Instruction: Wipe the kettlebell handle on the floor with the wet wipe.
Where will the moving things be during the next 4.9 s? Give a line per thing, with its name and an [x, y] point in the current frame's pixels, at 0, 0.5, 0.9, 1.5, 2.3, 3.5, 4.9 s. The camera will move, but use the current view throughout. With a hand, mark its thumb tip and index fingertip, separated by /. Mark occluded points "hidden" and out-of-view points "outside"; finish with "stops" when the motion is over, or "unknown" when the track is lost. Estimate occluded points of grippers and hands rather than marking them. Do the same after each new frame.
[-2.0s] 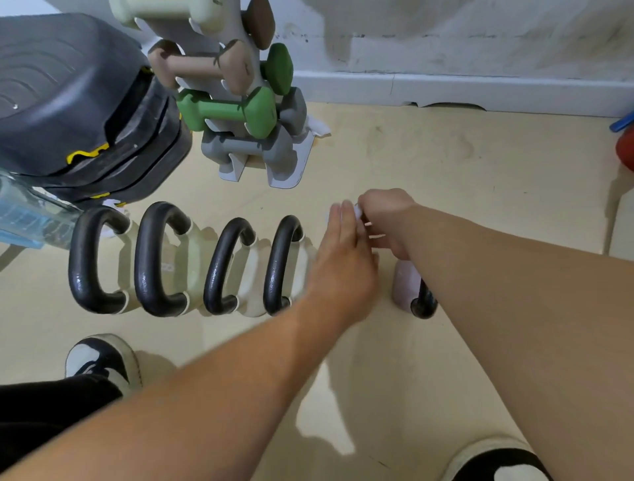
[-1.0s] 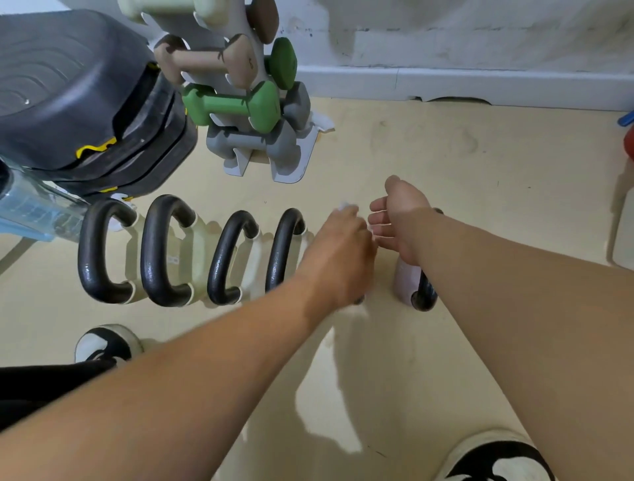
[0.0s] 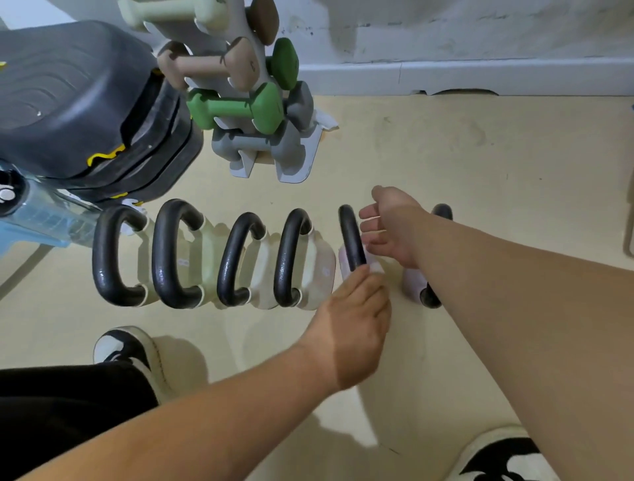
white wet wipe: [366, 259] [349, 252] [344, 220] [348, 221] [353, 213] [368, 249] [341, 240]
left hand: [365, 318]/[365, 312] [372, 301]/[374, 263] [356, 229]/[372, 242] [359, 245]/[355, 232] [365, 277]/[364, 244] [306, 320]/[332, 293] [321, 318]/[332, 303]
right hand: [371, 196]/[359, 216] [358, 211]/[353, 224] [348, 214]/[349, 223] [353, 216]/[354, 219] [372, 208]/[368, 215] [345, 298]/[358, 237] [347, 217]/[338, 237]

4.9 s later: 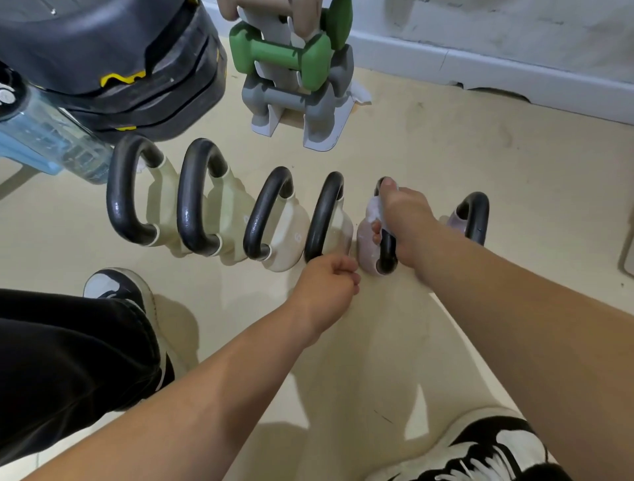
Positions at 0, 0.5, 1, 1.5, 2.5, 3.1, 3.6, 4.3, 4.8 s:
white wet wipe: [375, 211] [377, 193] [378, 182] [428, 261] [457, 158] [482, 232] [489, 236] [490, 224] [488, 215]
left hand: [349, 283]/[362, 270] [345, 295]/[366, 283] [349, 282]/[369, 269] [407, 240]/[419, 266] [468, 165]/[457, 187] [489, 218]/[476, 222] [497, 214]/[490, 215] [469, 224]/[476, 199] [490, 238]/[495, 214]
right hand: [388, 189]/[373, 208] [365, 251]/[378, 205] [379, 247]/[376, 200] [416, 209]/[393, 226] [486, 179]/[481, 201] [489, 197]/[470, 190] [506, 188]/[475, 191] [496, 205]/[475, 217] [503, 199]/[482, 208]

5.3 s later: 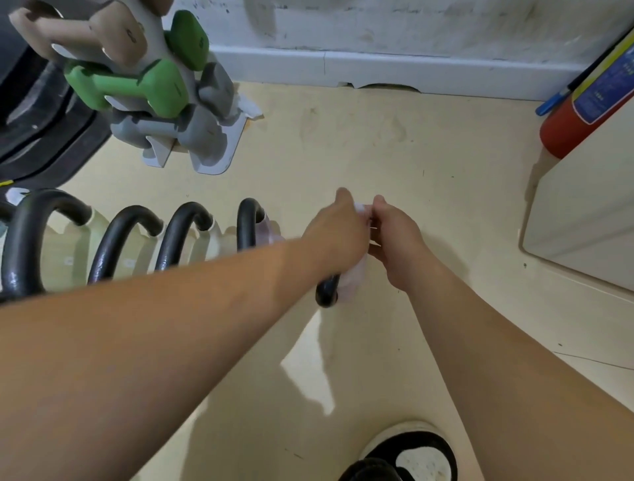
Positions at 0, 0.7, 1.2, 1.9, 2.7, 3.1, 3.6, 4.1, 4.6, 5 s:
white wet wipe: [361, 223] [363, 229] [365, 234] [356, 248] [362, 241] [351, 225] [344, 269] [356, 213] [352, 235] [348, 252]
right hand: [375, 200]/[349, 212] [368, 203]/[353, 214] [374, 200]/[351, 214] [389, 199]/[357, 216] [365, 203]/[346, 218] [374, 217]/[356, 227] [364, 227]/[352, 242] [383, 233]/[366, 236] [373, 248]/[363, 248] [373, 242]/[358, 249]

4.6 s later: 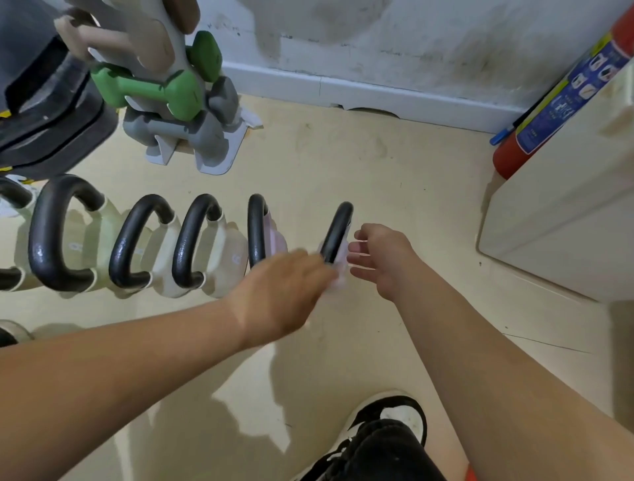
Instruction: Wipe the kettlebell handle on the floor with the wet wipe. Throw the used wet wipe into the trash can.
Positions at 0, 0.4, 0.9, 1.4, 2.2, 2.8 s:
white wet wipe: [345, 228] [342, 242] [343, 242] [451, 166] hidden hidden
left hand: [305, 285]/[322, 286] [328, 297]/[348, 273] [348, 215]/[349, 211] [453, 162]/[460, 144] outside outside
right hand: [363, 239]/[353, 240] [362, 234]/[350, 240] [362, 220]/[348, 229] [462, 160]/[438, 161] outside outside

